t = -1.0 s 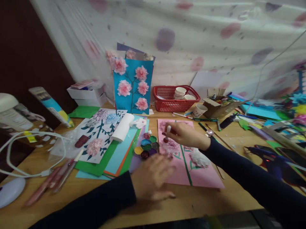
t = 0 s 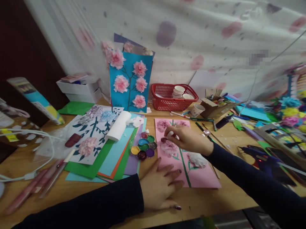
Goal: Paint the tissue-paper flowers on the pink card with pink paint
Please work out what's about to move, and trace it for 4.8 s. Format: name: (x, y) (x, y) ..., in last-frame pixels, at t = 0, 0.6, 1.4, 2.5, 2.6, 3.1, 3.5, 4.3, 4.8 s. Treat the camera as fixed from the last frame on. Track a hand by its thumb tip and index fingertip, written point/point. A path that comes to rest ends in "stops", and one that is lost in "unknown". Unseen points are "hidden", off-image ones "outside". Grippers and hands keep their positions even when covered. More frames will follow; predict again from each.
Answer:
white-handled brush with pink bristles: (168, 136) (187, 153) (194, 150) (181, 139) (177, 132) (169, 133) (178, 125) (186, 134) (189, 135)
left hand: (181, 210)/(184, 183) (181, 209)/(184, 184) (180, 205)/(185, 184) (179, 202)/(185, 183) stops
right hand: (167, 139)/(167, 141) (182, 153)/(182, 155) (193, 148)/(194, 151) (178, 132)/(182, 136) (176, 130)/(179, 133) (169, 128)/(173, 130) (175, 126)/(177, 128) (184, 138)/(185, 141) (187, 139)/(188, 142)

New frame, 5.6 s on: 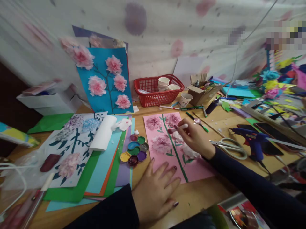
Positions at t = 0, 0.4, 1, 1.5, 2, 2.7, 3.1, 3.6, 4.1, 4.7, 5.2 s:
white-handled brush with pink bristles: (178, 128) (179, 136) (180, 141) (177, 134) (135, 133) (130, 129) (135, 128) (130, 132) (141, 124) (174, 132) (178, 132)
right hand: (175, 134)/(178, 138) (178, 130)/(182, 136) (179, 133)/(183, 138) (172, 127)/(176, 131) (136, 132)/(137, 132) (127, 124)/(132, 122) (132, 122)/(139, 122) (127, 129)/(130, 128) (138, 120)/(141, 117) (175, 127)/(177, 126) (180, 132)/(184, 134)

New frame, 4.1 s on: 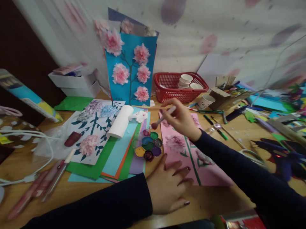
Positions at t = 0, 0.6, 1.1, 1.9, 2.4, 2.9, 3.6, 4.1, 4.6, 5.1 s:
white-handled brush with pink bristles: (163, 118) (194, 132) (199, 133) (202, 141) (198, 138) (152, 127) (141, 134) (138, 132) stops
flower-shaped palette of paint pots: (148, 144) (148, 144) (148, 144) (148, 144) (148, 144) (148, 144) (143, 149) stops
left hand: (191, 203)/(193, 180) (191, 204)/(194, 182) (191, 201)/(194, 182) (192, 202)/(195, 182) (192, 204)/(194, 182) (176, 177)/(179, 168) (141, 164)/(135, 128) (140, 165)/(136, 129) (139, 161)/(136, 128) (141, 164)/(135, 128)
right hand: (162, 113)/(164, 111) (197, 127)/(198, 127) (202, 133)/(205, 136) (204, 143)/(206, 146) (197, 134)/(201, 134) (153, 127)/(152, 127) (146, 132)/(145, 133) (140, 135)/(141, 132) (138, 132)/(146, 128) (137, 132)/(144, 129)

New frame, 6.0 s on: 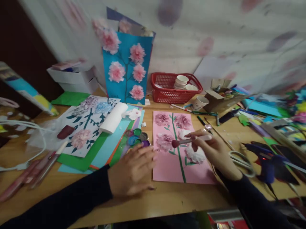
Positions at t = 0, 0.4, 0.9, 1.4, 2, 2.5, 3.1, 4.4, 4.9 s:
white-handled brush with pink bristles: (190, 141) (189, 149) (191, 141) (194, 137) (189, 126) (166, 124) (177, 139) (172, 124) (168, 135)
left hand: (152, 185)/(159, 158) (174, 199)/(179, 175) (172, 198)/(179, 174) (171, 192)/(179, 175) (168, 184)/(178, 174) (171, 186)/(180, 175) (171, 188)/(178, 175) stops
right hand: (189, 136)/(185, 137) (190, 149)/(184, 145) (189, 146)/(183, 143) (190, 144)/(184, 143) (187, 127)/(184, 133) (161, 123)/(168, 132) (170, 132)/(176, 140) (169, 124)/(169, 128) (169, 126)/(169, 132)

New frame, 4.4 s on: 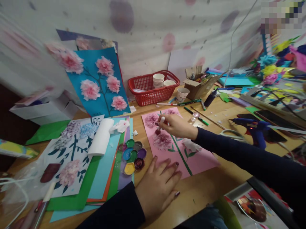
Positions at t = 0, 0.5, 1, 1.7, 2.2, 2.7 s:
white-handled brush with pink bristles: (160, 125) (159, 138) (163, 136) (179, 135) (177, 145) (176, 136)
right hand: (157, 127)/(158, 131) (157, 129)/(160, 134) (161, 131)/(163, 135) (177, 132)/(179, 137) (177, 139)/(174, 141) (176, 139)/(175, 142)

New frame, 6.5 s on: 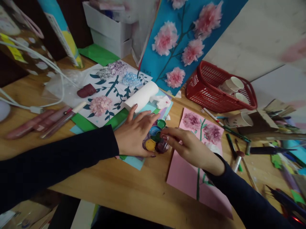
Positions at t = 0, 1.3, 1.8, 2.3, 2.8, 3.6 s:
flower-shaped palette of paint pots: (155, 137) (156, 142) stops
small clear paint pot lid: (164, 142) (161, 149) (175, 132) (158, 127) stops
left hand: (155, 152)/(162, 116) (155, 160)/(162, 120) (151, 166)/(162, 121) (152, 162)/(162, 118) (152, 159)/(162, 119) (153, 158)/(153, 136)
right hand: (166, 137)/(160, 138) (162, 146)/(158, 146) (178, 125)/(175, 131) (163, 130)/(160, 126) (164, 129)/(163, 125) (161, 127)/(161, 125)

